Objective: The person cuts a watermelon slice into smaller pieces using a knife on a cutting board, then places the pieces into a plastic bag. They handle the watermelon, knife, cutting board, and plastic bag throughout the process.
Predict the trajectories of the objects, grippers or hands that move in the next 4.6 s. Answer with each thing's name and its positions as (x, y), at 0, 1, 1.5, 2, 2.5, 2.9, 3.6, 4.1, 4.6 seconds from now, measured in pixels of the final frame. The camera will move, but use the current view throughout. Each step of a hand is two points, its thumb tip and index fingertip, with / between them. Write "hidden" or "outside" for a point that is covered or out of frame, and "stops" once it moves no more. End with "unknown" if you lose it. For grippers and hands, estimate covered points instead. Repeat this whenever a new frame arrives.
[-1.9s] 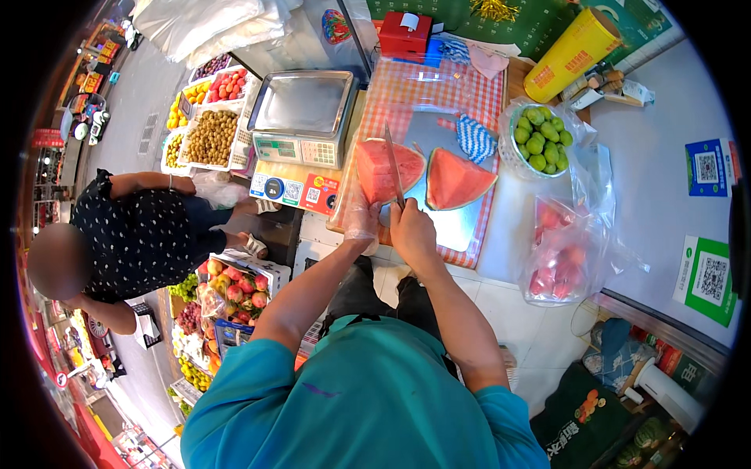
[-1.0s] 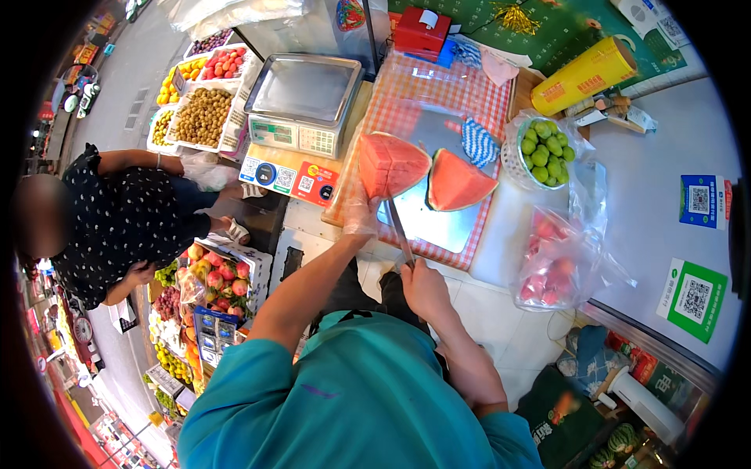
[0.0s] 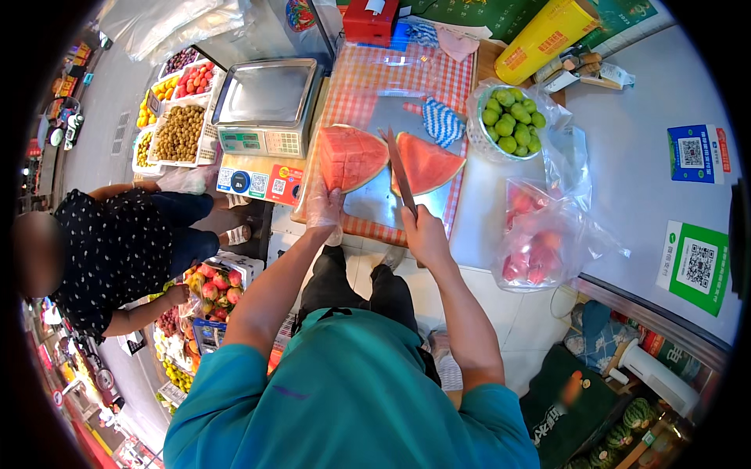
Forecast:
kitchen knife: (402, 182) (374, 199) (372, 208) (360, 142) (344, 113) (330, 107) (348, 100) stops
watermelon wedge: (351, 158) (352, 156) (355, 153) (355, 73) (368, 75) (335, 64) (328, 65) stops
left hand: (337, 190)/(332, 173) (335, 189)/(330, 175) (336, 184)/(339, 166) (325, 91)/(333, 80) (337, 60)/(330, 64) (308, 53)/(306, 55) (294, 65)/(299, 60) (306, 60)/(298, 62) (303, 54)/(293, 58)
right hand: (404, 213)/(412, 218) (379, 213)/(384, 226) (377, 216)/(378, 228) (360, 135)/(351, 150) (347, 111)/(334, 123) (339, 109)/(320, 121) (349, 127)/(350, 126) (343, 119)/(342, 128) (348, 126)/(350, 125)

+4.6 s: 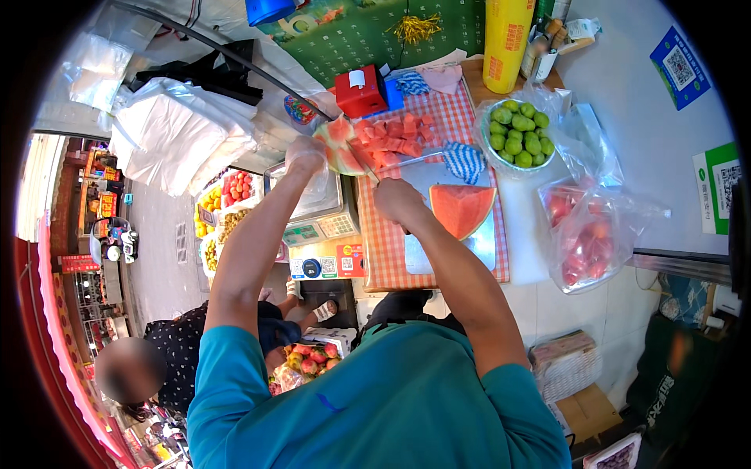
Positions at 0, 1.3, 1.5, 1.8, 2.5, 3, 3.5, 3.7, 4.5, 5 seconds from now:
kitchen knife: (371, 175) (415, 162) (438, 168) (451, 191) (451, 206) (428, 160) (496, 248) (491, 241) (435, 230) (436, 256)
watermelon wedge: (339, 148) (337, 159) (331, 186) (363, 323) (491, 431) hidden hidden hidden hidden hidden
watermelon wedge: (461, 208) (461, 208) (461, 208) (461, 208) (461, 208) (461, 208) (458, 210) (460, 213) (426, 221) (426, 220)
left hand: (318, 148)/(312, 154) (311, 171)/(315, 169) (312, 212)/(312, 203) (357, 347)/(351, 336) (487, 434)/(485, 434) (386, 338)/(386, 332) (431, 200)/(435, 183) (433, 209)/(436, 195) (426, 252)/(415, 236) (428, 251)/(413, 235)
right hand: (382, 201)/(384, 199) (413, 179)/(415, 189) (438, 186)/(437, 199) (452, 203)/(451, 214) (452, 216)/(456, 219) (442, 178)/(457, 181) (487, 270)/(486, 279) (482, 264)/(487, 267) (439, 254)/(452, 253) (438, 269)/(449, 270)

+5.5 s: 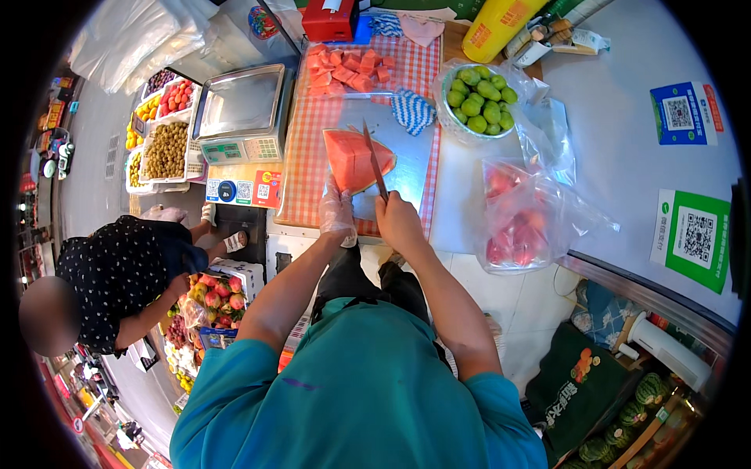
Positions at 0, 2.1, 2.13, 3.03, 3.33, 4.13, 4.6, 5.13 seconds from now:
kitchen knife: (379, 176) (362, 174) (360, 176) (368, 195) (383, 230) (380, 196) (431, 219) (373, 162)
left hand: (348, 192)/(338, 172) (346, 194)/(335, 180) (346, 194)/(336, 180) (345, 194)/(332, 178) (343, 191)/(328, 174) (342, 191)/(326, 171) (365, 199)/(342, 185) (353, 192)/(338, 174)
right hand: (379, 200)/(390, 207) (359, 192)/(371, 200) (358, 193)/(369, 200) (366, 208)/(376, 216) (394, 252)/(402, 258) (380, 207)/(386, 221) (439, 237)/(434, 249) (375, 188)/(386, 193)

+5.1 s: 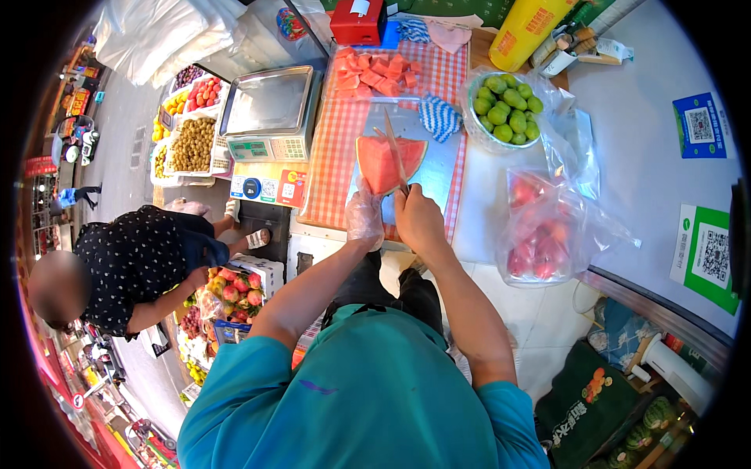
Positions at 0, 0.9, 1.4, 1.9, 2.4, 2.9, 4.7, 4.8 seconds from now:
kitchen knife: (399, 166) (402, 221) (414, 173) (411, 201) (453, 199) (432, 199) (428, 215) (450, 199)
watermelon wedge: (388, 162) (393, 162) (389, 163) (392, 164) (393, 166) (390, 166) (382, 133) (369, 122)
left hand: (378, 196)/(364, 177) (382, 196)/(363, 177) (377, 197)/(365, 177) (388, 194)/(366, 175) (386, 194)/(368, 174) (381, 193)/(362, 173) (361, 159)/(364, 151) (348, 146)/(350, 143)
right hand: (399, 192)/(411, 198) (408, 242)/(421, 246) (415, 188)/(425, 197) (415, 215)/(425, 236) (455, 226)/(460, 238) (433, 209)/(437, 223) (447, 235)/(442, 251) (468, 220)/(462, 237)

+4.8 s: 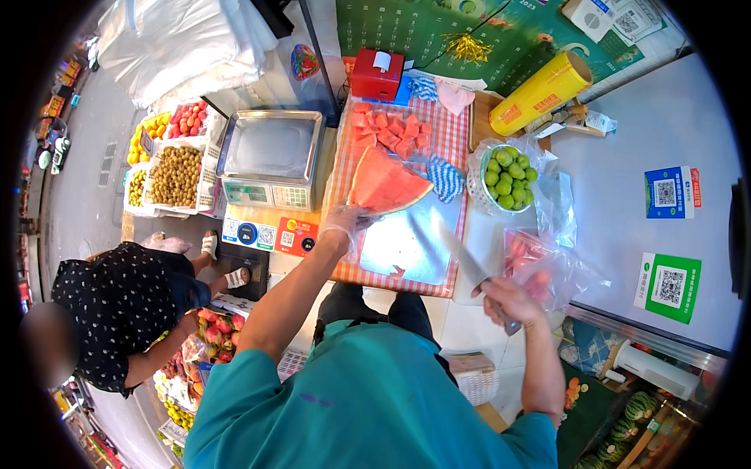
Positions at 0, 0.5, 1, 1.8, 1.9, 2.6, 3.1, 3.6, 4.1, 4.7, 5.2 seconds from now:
kitchen knife: (469, 264) (420, 130) (433, 119) (444, 114) (461, 122) (447, 120) (441, 136) (427, 165) (419, 151) (408, 159) (416, 155)
watermelon wedge: (385, 183) (389, 155) (396, 141) (383, 164) (381, 166) (390, 159) (390, 152) (382, 149) (371, 155) (370, 159) (348, 158)
left hand: (366, 206)/(364, 201) (368, 178)/(371, 179) (370, 158)/(371, 159) (356, 176)/(353, 174) (355, 178)/(353, 176) (367, 162)/(368, 163) (369, 148)/(369, 149) (360, 152)/(361, 152) (348, 154)/(351, 157) (352, 154)/(354, 157) (328, 157)/(330, 161)
right hand: (485, 281)/(478, 293) (442, 144)/(447, 141) (444, 126)/(447, 124) (466, 122)/(467, 118) (484, 127)/(482, 122) (474, 131)/(476, 128) (461, 148)/(469, 149) (451, 184)/(460, 181) (444, 170)/(451, 173) (427, 176)/(433, 189) (444, 165)/(444, 168)

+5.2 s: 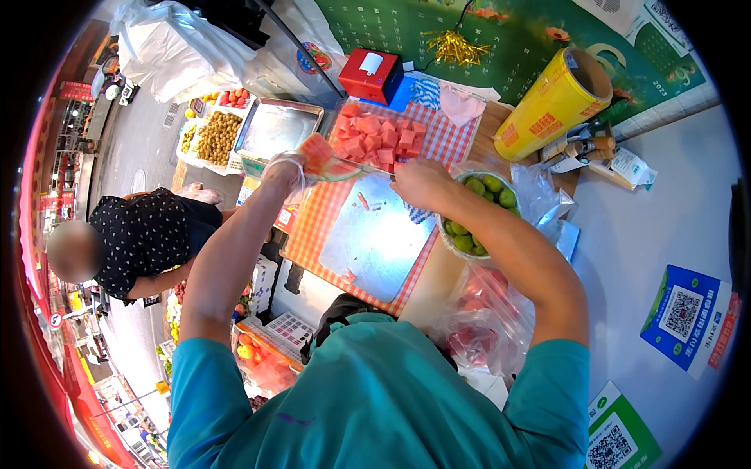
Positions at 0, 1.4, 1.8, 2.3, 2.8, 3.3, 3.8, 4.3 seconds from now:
kitchen knife: (373, 169) (384, 143) (364, 209) (390, 214) (392, 267) (348, 326) (316, 382) (300, 367)
watermelon wedge: (326, 159) (319, 175) (308, 199) (307, 298) (334, 300) (324, 315) (331, 398) (347, 406)
left hand: (305, 156)/(308, 160) (302, 186)/(305, 190) (300, 211)/(302, 209) (299, 311)/(302, 301) (332, 310)/(336, 302) (328, 324)/(330, 314) (340, 401)/(345, 399) (310, 389)/(317, 389)
right hand: (402, 185)/(407, 187) (396, 162)/(419, 169) (370, 225)/(396, 221) (416, 231)/(419, 228) (403, 287)/(417, 282) (357, 340)/(368, 336) (327, 388)/(330, 381) (313, 379)/(321, 372)

